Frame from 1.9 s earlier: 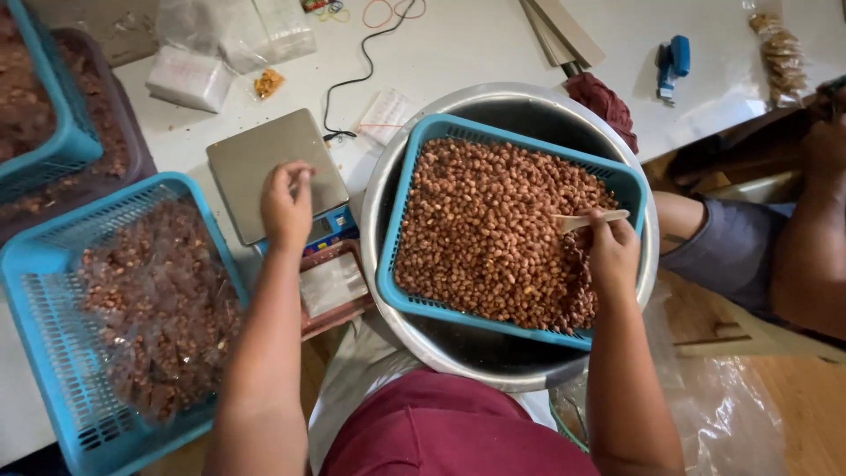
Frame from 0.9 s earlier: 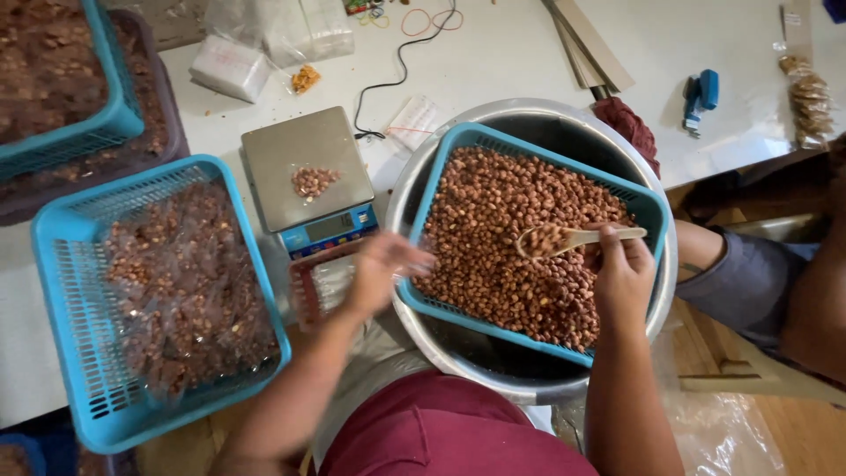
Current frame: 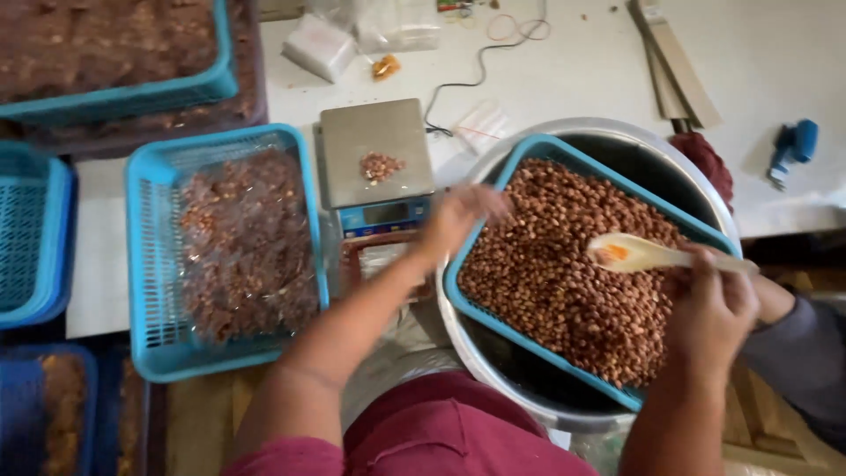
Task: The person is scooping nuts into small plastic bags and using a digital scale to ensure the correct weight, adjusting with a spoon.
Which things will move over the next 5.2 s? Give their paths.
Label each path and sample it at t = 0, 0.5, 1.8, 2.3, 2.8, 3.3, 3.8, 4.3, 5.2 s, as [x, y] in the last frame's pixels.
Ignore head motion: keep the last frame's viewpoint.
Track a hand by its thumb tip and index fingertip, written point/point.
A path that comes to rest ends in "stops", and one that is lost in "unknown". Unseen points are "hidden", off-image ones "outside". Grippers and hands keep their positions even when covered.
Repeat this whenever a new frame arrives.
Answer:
cream plastic spoon: [661, 258] [673, 280] [677, 282] [710, 270] [731, 263] [686, 266] [676, 269] [628, 250] [654, 250]
small clear bag of peanuts: [489, 205] [365, 132] [357, 134] [268, 274] hidden hidden hidden hidden hidden
small clear bag of peanuts: hidden hidden hidden hidden hidden hidden [392, 220] [529, 276] [536, 263]
left hand: [485, 203]/[495, 211] [400, 183]/[394, 172] [405, 167]/[379, 123] [293, 257]/[285, 249] [353, 268]/[328, 238] [387, 276]/[394, 263] [382, 214]/[398, 201] [533, 286]/[533, 279] [539, 272]/[552, 246]
right hand: [699, 254]/[683, 249] [713, 279]/[697, 276] [716, 288]/[704, 281] unknown

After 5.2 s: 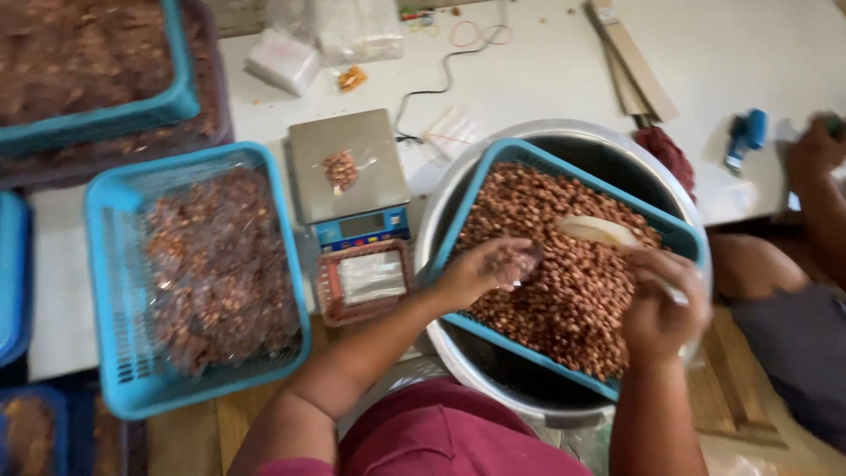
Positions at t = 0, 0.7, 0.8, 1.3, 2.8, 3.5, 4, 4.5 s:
cream plastic spoon: [624, 243] [658, 276] [663, 276] [615, 275] [628, 270] [656, 278] hidden hidden
small clear bag of peanuts: [341, 169] [341, 169] [351, 167] [520, 299] [331, 170] [331, 170] [323, 295] hidden
small clear bag of peanuts: [513, 263] [323, 154] [333, 146] [333, 146] [519, 301] [355, 191] [309, 300] hidden
left hand: [516, 272]/[528, 246] [366, 169]/[364, 172] [352, 164]/[358, 162] [517, 324]/[537, 276] [512, 330]/[533, 275] [385, 194]/[383, 181] [326, 269]/[310, 250] [256, 332]/[230, 312]
right hand: [661, 278]/[638, 261] [693, 277]/[675, 275] [699, 279]/[683, 276] [653, 268]/[634, 265] [665, 268]/[646, 267] [693, 275]/[679, 272] unknown

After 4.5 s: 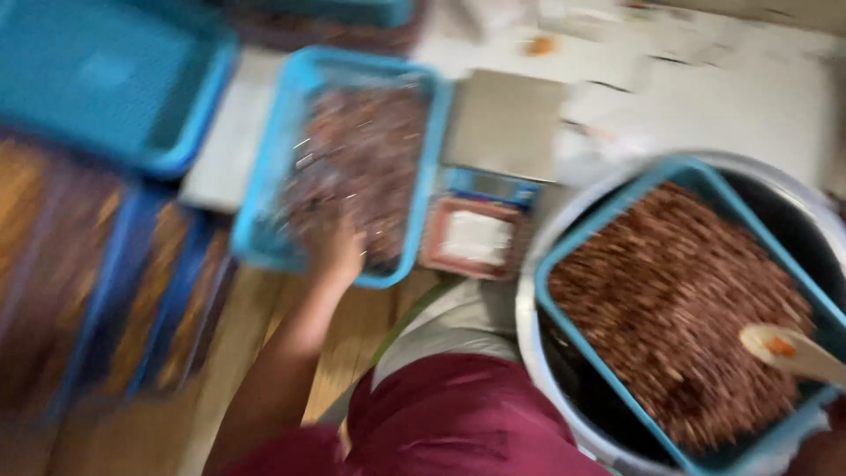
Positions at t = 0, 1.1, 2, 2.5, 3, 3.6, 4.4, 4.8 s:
cream plastic spoon: hidden [758, 338] [784, 364] [790, 353] [781, 345] [707, 300] [800, 366] [797, 360]
small clear bag of peanuts: hidden [573, 278] [535, 147] [514, 136] [514, 136] [514, 136] [514, 136] [584, 235]
small clear bag of peanuts: hidden hidden hidden hidden [504, 213] [635, 295] [500, 115] [508, 107]
left hand: [362, 235]/[349, 208] [577, 286]/[583, 273] [551, 146]/[555, 142] [459, 257]/[477, 240] [508, 206]/[513, 216] [627, 317]/[632, 294] [523, 169]/[522, 142] [589, 206]/[608, 220]

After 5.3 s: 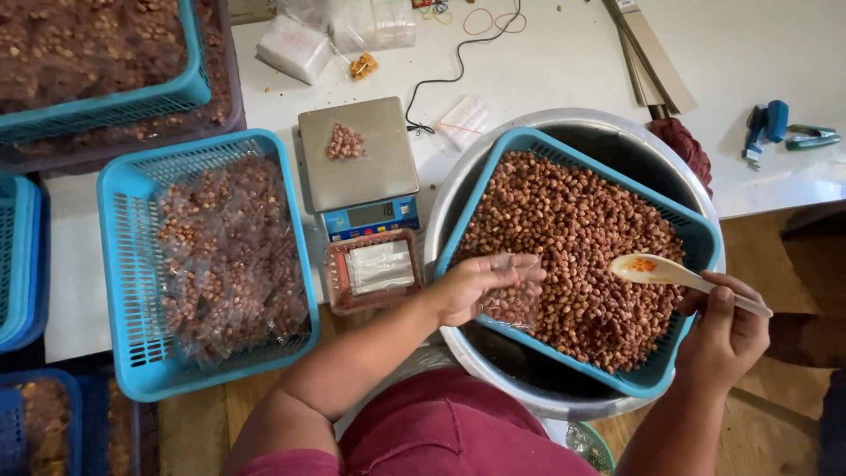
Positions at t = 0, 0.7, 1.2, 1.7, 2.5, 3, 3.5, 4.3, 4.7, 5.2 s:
cream plastic spoon: [682, 276] [673, 275] [678, 273] [617, 277] [653, 276] [683, 262] [703, 252] [652, 248] [609, 240] [683, 272]
small clear bag of peanuts: [510, 294] [391, 214] [353, 168] [353, 168] [346, 179] [150, 336] hidden hidden hidden hidden
small clear bag of peanuts: [345, 141] [345, 141] [406, 167] [520, 293] [354, 182] [166, 326] hidden hidden hidden hidden
small clear bag of peanuts: hidden hidden hidden hidden hidden hidden hidden [383, 232] [516, 270] [518, 252]
left hand: [514, 277]/[537, 261] [402, 212]/[411, 203] [406, 158]/[395, 137] [523, 320]/[540, 268] [373, 186]/[375, 168] [178, 317]/[172, 314] [313, 264]/[292, 243] [383, 232]/[397, 235] [519, 292]/[520, 273] [510, 255]/[520, 258]
right hand: [725, 285]/[707, 279] [707, 276]/[696, 270] [718, 276]/[701, 272] [655, 277]/[637, 269] [690, 278]/[678, 267] unknown

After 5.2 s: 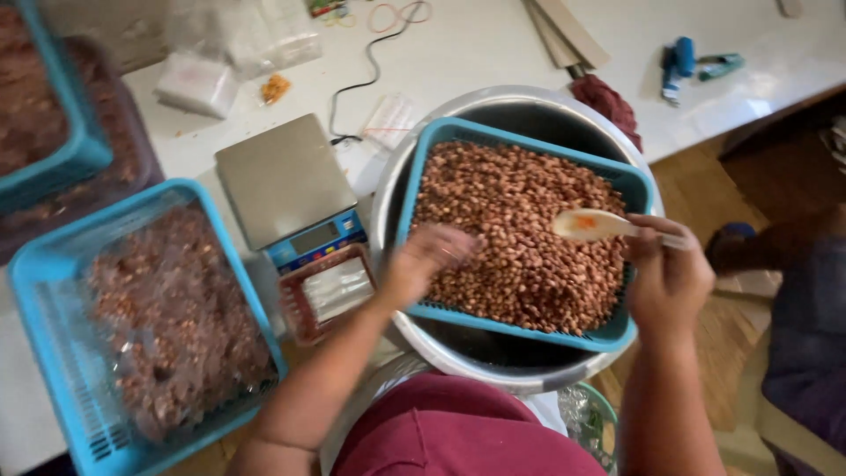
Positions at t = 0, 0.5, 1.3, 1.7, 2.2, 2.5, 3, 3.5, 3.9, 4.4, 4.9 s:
cream plastic spoon: [616, 227] [616, 254] [582, 225] [536, 224] [501, 225] [539, 200] [603, 218] [598, 221] [618, 228] stops
small clear bag of peanuts: [452, 247] [278, 196] [278, 196] [278, 196] [278, 196] [278, 196] [278, 196] [372, 224] [463, 275] [387, 247] [292, 177]
small clear bag of peanuts: hidden hidden [308, 262] [438, 258] [469, 259] [465, 259] [271, 163] [267, 166] [267, 166] [267, 166] [257, 165]
left hand: [452, 249]/[462, 250] [340, 222]/[330, 205] [313, 259]/[322, 257] [457, 268]/[454, 267] [480, 274]/[477, 254] [484, 275]/[484, 239] [295, 164]/[289, 147] [345, 213]/[346, 206] [456, 263]/[464, 240] [385, 238]/[394, 234] [281, 165]/[258, 152]
right hand: [652, 227]/[638, 222] [625, 248]/[620, 252] [612, 215]/[596, 214] [565, 211]/[549, 213] [524, 227]/[512, 232] [567, 180]/[554, 183] [635, 206]/[619, 209] [628, 210]/[613, 212] [650, 217]/[633, 218] [652, 223]/[640, 224] [634, 228]/[635, 216]

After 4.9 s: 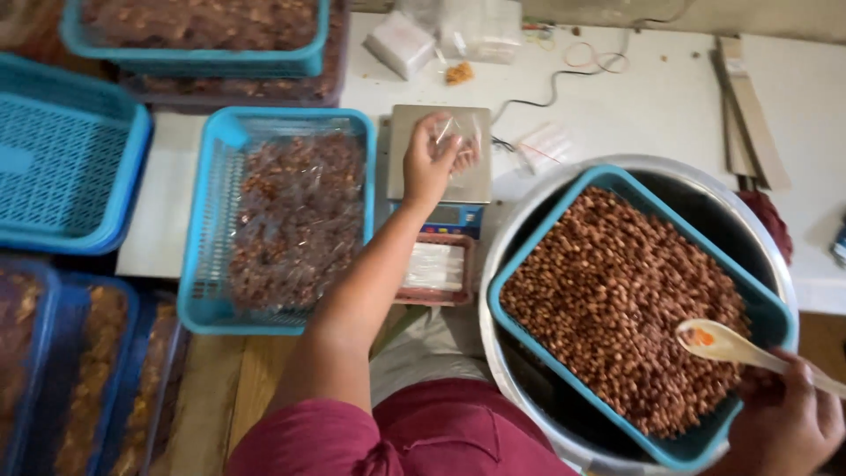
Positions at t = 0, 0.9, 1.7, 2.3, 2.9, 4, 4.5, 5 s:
cream plastic spoon: [753, 356] [723, 338] [722, 322] [674, 295] [737, 338] [777, 352] [707, 327] [713, 322]
small clear bag of peanuts: [457, 153] [431, 167] [431, 167] [431, 167] [431, 167] [319, 140] hidden hidden
small clear bag of peanuts: hidden hidden [433, 246] [574, 302] [476, 150] [438, 134] stops
left hand: [456, 139]/[445, 120] [434, 279]/[428, 261] [437, 245]/[449, 248] [577, 321]/[581, 301] [494, 150]/[495, 148] [338, 156]/[321, 132] [421, 285]/[435, 272] [489, 247]/[486, 232]
right hand: [769, 359]/[780, 349] [753, 345]/[742, 337] [765, 330]/[746, 318] [712, 307]/[694, 317] [784, 358]/[767, 346] [784, 308]/[798, 301] [715, 318]/[700, 327] [758, 329]/[736, 322]

